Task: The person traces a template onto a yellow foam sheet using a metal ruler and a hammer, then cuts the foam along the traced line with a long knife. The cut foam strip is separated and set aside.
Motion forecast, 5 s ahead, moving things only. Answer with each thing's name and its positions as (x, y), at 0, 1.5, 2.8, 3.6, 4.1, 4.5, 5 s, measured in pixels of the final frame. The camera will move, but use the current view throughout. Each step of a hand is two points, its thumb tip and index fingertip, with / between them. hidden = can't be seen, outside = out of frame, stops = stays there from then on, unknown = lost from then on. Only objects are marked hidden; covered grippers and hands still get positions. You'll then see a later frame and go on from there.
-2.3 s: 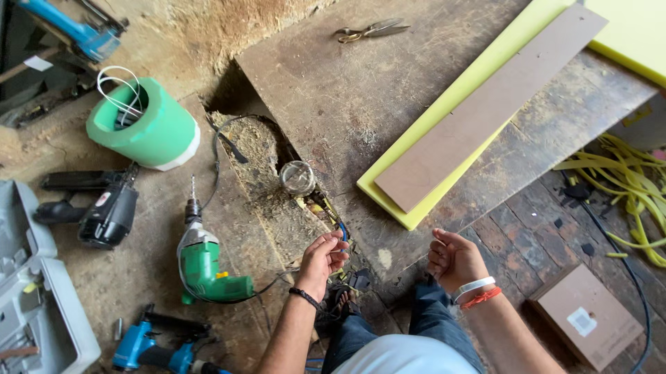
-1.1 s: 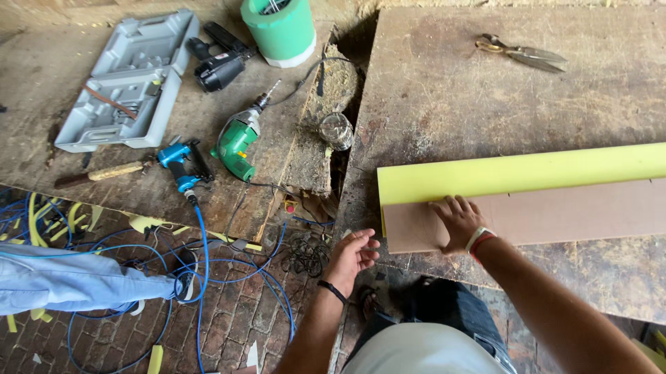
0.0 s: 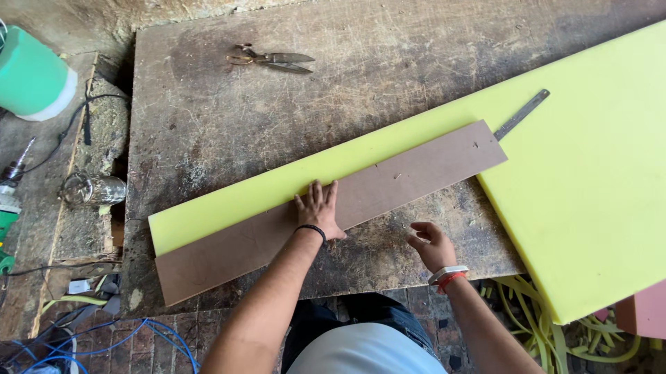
long brown board: (338, 206) (275, 222) (278, 222) stops
long flat metal blade: (515, 119) (339, 196) (342, 184) stops
left hand: (346, 240)/(333, 179) (309, 248)/(276, 198) (312, 248)/(280, 197) (316, 210)/(308, 206) (318, 207)/(314, 210) (317, 209)/(314, 210) (319, 211)/(310, 198)
right hand: (407, 237)/(412, 224) (361, 229)/(360, 231) (373, 212)/(375, 217) (334, 197)/(331, 181) (323, 201)/(324, 192) (327, 197)/(329, 194) (330, 191)/(325, 192)

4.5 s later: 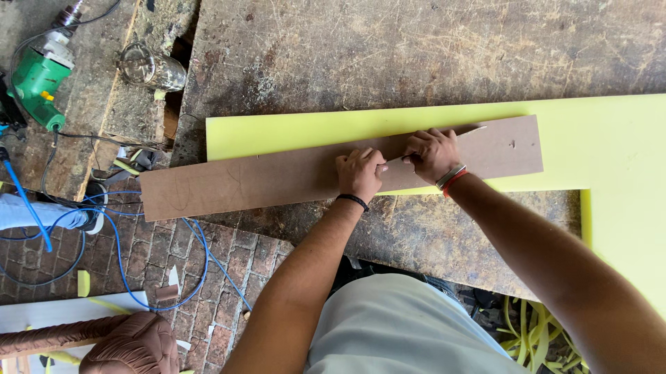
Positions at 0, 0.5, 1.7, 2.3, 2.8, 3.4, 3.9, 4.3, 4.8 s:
long brown board: (343, 168) (344, 168) (342, 156) (339, 161) (336, 150) (233, 202) stops
long flat metal blade: (432, 144) (427, 149) (412, 122) (411, 132) (367, 105) (323, 86) stops
left hand: (383, 163)/(380, 164) (384, 167)/(380, 149) (354, 183)/(364, 124) (348, 188)/(352, 144) (283, 196)/(277, 180) (196, 196)/(193, 187) (4, 118)/outside outside outside
right hand: (402, 155)/(406, 153) (409, 150)/(403, 150) (412, 158)/(430, 141) (419, 169)/(428, 143) (359, 111)/(372, 90) (271, 143)/(269, 132) (188, 153)/(192, 144) (194, 175)/(201, 169) (188, 182)/(193, 178)

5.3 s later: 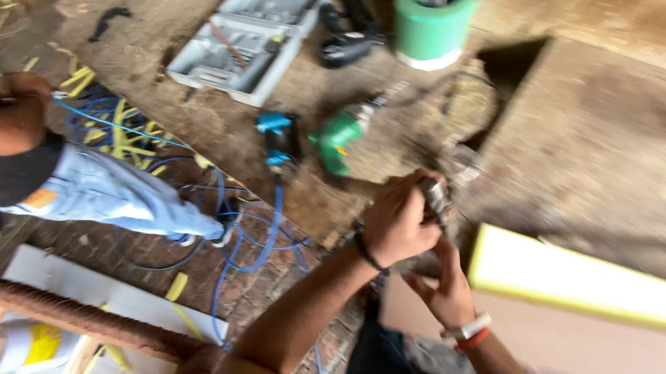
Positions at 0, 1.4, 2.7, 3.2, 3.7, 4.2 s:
long brown board: (552, 338) (597, 365) (602, 363) (598, 367) (588, 351) (614, 360)
wooden-handled hammer: (390, 192) outside outside outside outside outside
left hand: (434, 214)/(435, 193) outside/(641, 361) (573, 368)/(635, 352) outside/(637, 360) outside outside
right hand: (409, 274)/(432, 237) outside outside outside outside outside

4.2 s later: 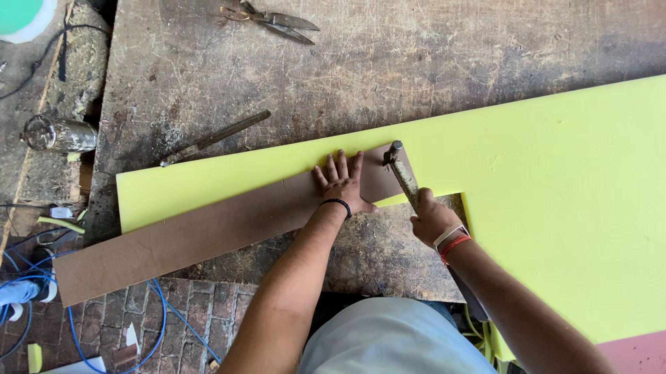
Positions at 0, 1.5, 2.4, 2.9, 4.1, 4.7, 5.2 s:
long brown board: (241, 221) (256, 220) (255, 218) (256, 212) (254, 211) (251, 214) (245, 215)
wooden-handled hammer: (432, 223) (441, 247) (477, 199) (483, 180) (458, 218) (451, 254) (455, 259)
left hand: (373, 215)/(358, 151) (362, 220)/(359, 155) (361, 218)/(358, 153) (360, 218)/(355, 152) stops
right hand: (413, 218)/(425, 201) (431, 209)/(429, 214) (437, 181)/(446, 181) (438, 168)/(444, 166) (433, 194)/(437, 194) (418, 214)/(416, 227) (424, 212)/(419, 223)

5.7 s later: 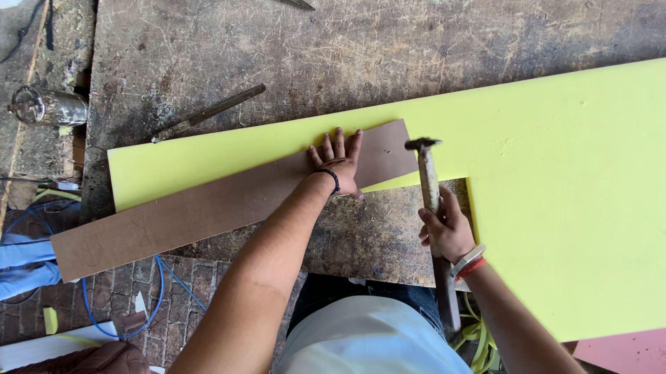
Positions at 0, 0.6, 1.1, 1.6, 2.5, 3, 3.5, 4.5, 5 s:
long brown board: (239, 199) (236, 200) (237, 200) (236, 201) (237, 201) (237, 201) (237, 199) (214, 165) (260, 169)
wooden-handled hammer: (437, 231) (441, 215) (439, 218) (441, 210) (459, 194) (453, 198) (466, 214) (463, 193) (463, 193)
left hand: (360, 200)/(358, 130) (361, 200)/(360, 130) (360, 200)/(360, 129) (360, 200)/(360, 129) (361, 197)/(363, 127) (362, 197)/(363, 126) (360, 196)/(360, 126) (243, 156)/(232, 150) (275, 152)/(271, 134)
right hand: (425, 214)/(436, 198) (424, 206)/(434, 185) (423, 205)/(435, 183) (423, 199)/(433, 180) (433, 178)/(443, 167) (427, 185)/(437, 173) (432, 192)/(443, 186) (436, 196)/(449, 181) (379, 212)/(381, 203)

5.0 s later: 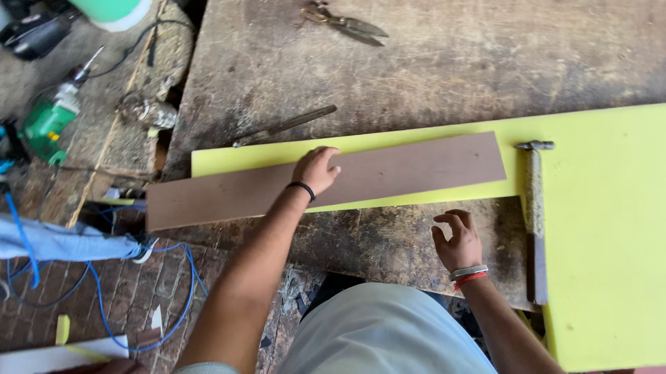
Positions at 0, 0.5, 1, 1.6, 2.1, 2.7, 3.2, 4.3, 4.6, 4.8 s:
long brown board: (328, 181) (316, 175) (316, 175) (316, 175) (316, 175) (326, 182) (326, 183) (318, 189) stops
black-handled pincers: hidden hidden hidden (50, 329) (363, 192) (406, 218) (411, 220) (535, 189) (548, 165) (535, 151)
left hand: (337, 168)/(335, 152) (182, 224)/(179, 218) outside/(13, 347) (51, 315)/(75, 312) (355, 214)/(367, 191) (359, 213)/(344, 160) (358, 214)/(343, 161) (404, 200)/(404, 197) (409, 208)/(409, 173) (390, 216)/(396, 160)
right hand: (436, 228)/(438, 220) (353, 215)/(351, 209) (282, 229)/(279, 225) (307, 237)/(305, 232) (353, 233)/(359, 224) (419, 237)/(401, 222) (416, 244)/(407, 233) (566, 203)/(545, 182) (559, 187)/(550, 151) (539, 167)/(531, 136)

